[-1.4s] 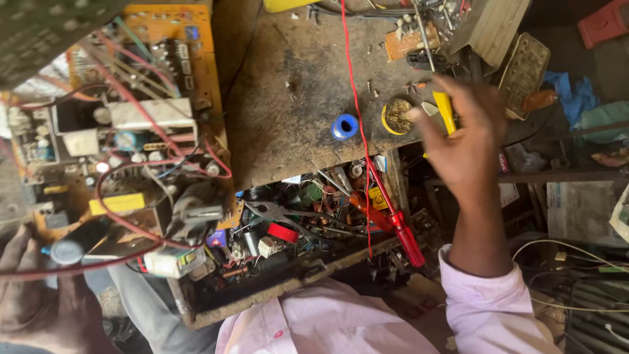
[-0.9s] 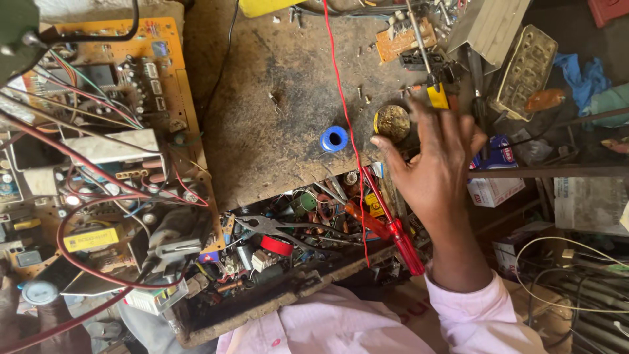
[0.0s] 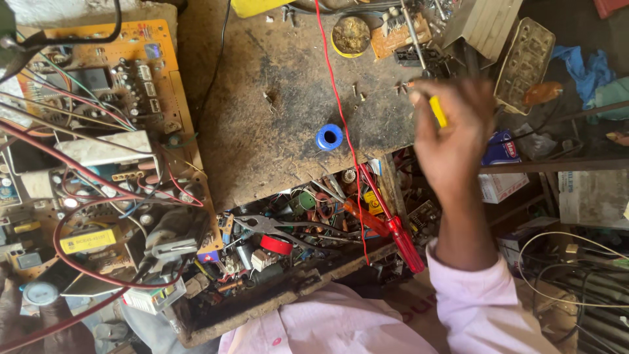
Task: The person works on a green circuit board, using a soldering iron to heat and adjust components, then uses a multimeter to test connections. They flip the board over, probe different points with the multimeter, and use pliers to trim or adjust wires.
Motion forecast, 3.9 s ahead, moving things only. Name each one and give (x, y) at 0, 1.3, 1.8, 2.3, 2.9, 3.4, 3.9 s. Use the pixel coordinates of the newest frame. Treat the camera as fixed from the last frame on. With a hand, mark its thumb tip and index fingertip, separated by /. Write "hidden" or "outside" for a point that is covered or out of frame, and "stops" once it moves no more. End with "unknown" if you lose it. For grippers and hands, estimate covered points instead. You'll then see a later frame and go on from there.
orange circuit board: (79, 157) (83, 222) (36, 319) (47, 327) (85, 265) (48, 309) outside
small brass screw: (404, 88) (303, 242) (308, 203) (323, 228) (297, 172) (187, 296) (50, 292)
left hand: (53, 299)/(20, 294) outside outside outside outside outside outside
right hand: (416, 94)/(417, 89) (295, 306)/(284, 294) (282, 297)/(277, 279) (294, 331)/(296, 316) (284, 231)/(282, 221) outside (3, 348)/outside

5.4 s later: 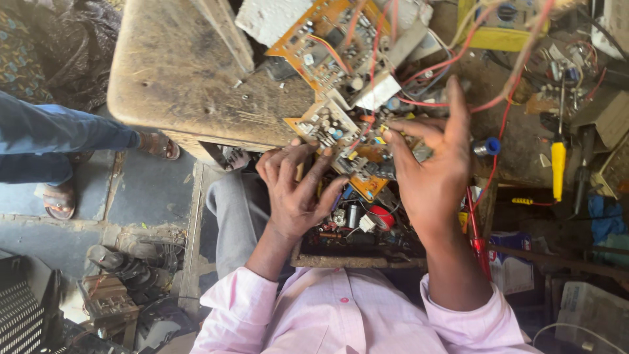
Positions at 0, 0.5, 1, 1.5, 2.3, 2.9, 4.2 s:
orange circuit board: (362, 96) (358, 102) (373, 97) (367, 96) (395, 96) (379, 91) (379, 91)
small brass screw: (384, 129) (571, 175) (628, 156) hidden hidden hidden hidden
small dark metal screw: (238, 84) (238, 84) hidden hidden hidden hidden (367, 199)
left hand: (347, 182)/(330, 151) (358, 188)/(348, 161) (418, 174)/(405, 150) (432, 168)/(414, 142) (421, 179)/(412, 155) (306, 92)/(299, 76) (440, 235)/(433, 216)
right hand: (388, 135)/(453, 85) (562, 179)/(616, 170) (602, 154)/outside outside outside (615, 214)/(595, 204) (458, 245)/(461, 233)

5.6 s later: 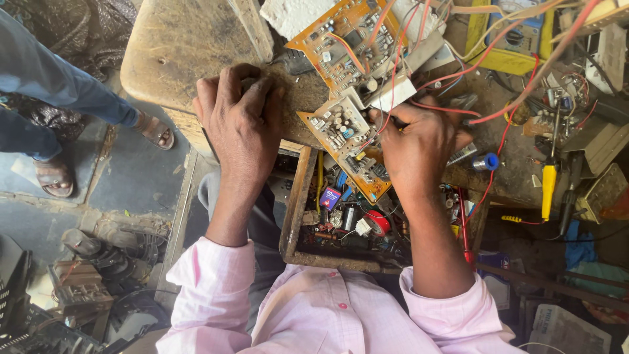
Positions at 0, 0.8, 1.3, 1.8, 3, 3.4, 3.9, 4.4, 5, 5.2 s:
left hand: (279, 91)/(270, 79) (287, 102)/(283, 91) (292, 97)/(294, 73) (361, 94)/(371, 72) (349, 86)/(364, 44) (339, 77)/(352, 36) (283, 56)/(277, 20) (266, 67)/(278, 42) (307, 19)/(304, 1) (332, 31)/(330, 9)
right hand: (372, 114)/(381, 106) (378, 121)/(386, 120) (376, 116)/(384, 114) (391, 111)/(394, 102) (380, 89)/(383, 95) (367, 88)/(375, 88) (376, 84)/(382, 85) (372, 79)/(380, 78) (354, 61)/(364, 53) (360, 69)/(371, 70)

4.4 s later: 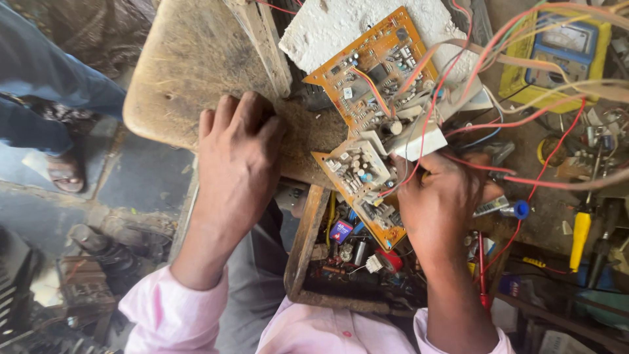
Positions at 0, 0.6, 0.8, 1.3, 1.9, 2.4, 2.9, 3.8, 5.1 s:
left hand: (270, 146)/(285, 120) (322, 99)/(319, 81) (351, 115)/(349, 93) (401, 149)/(382, 107) (419, 162)/(407, 134) (428, 161)/(417, 143) (425, 183)/(408, 146) (431, 191)/(416, 156) (421, 236)/(426, 213)
right hand: (394, 159)/(404, 156) (373, 134)/(386, 126) (381, 143)/(393, 143) (410, 190)/(418, 185) (437, 222)/(448, 216) (441, 218)/(450, 218) (432, 222)/(446, 222) (435, 214)/(447, 211) (434, 238)/(447, 239)

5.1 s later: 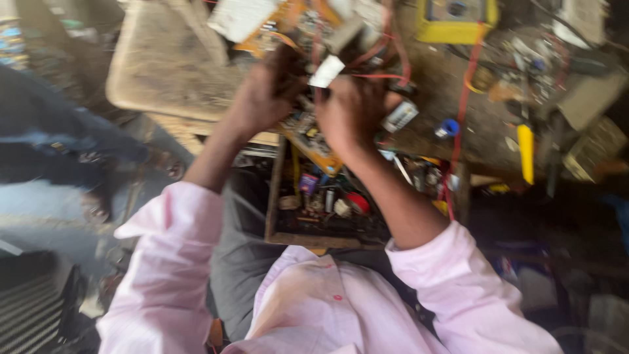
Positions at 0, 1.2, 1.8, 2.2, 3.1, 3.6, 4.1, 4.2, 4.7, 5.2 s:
orange circuit board: (316, 77) (316, 77) (316, 77) (316, 77) (332, 76) (329, 76) (321, 71) stops
long red screwdriver: (449, 197) (449, 197) (449, 197) (462, 204) (493, 222) (467, 218) (405, 183) (403, 180) (396, 173) (394, 174)

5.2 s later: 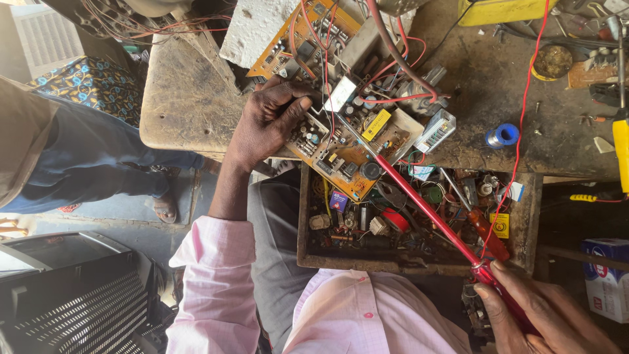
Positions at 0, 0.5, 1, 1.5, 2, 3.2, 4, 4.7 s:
orange circuit board: (338, 97) (337, 98) (338, 98) (334, 97) (317, 91) (303, 81) (308, 83) (309, 82)
long red screwdriver: (434, 214) (434, 215) (432, 211) (437, 211) (456, 191) (464, 184) (462, 182) (450, 188)
left hand: (310, 101)/(317, 94) (309, 102)/(315, 95) (310, 104)/(315, 94) (310, 103)/(315, 92) (307, 97)/(310, 86) (300, 93)/(300, 86) stops
right hand: (486, 298)/(500, 262) (489, 309)/(497, 262) (497, 280)/(525, 245) (495, 283)/(526, 246) (519, 271)/(548, 228) (532, 264)/(545, 228) (518, 259)/(539, 234) (508, 259)/(516, 229)

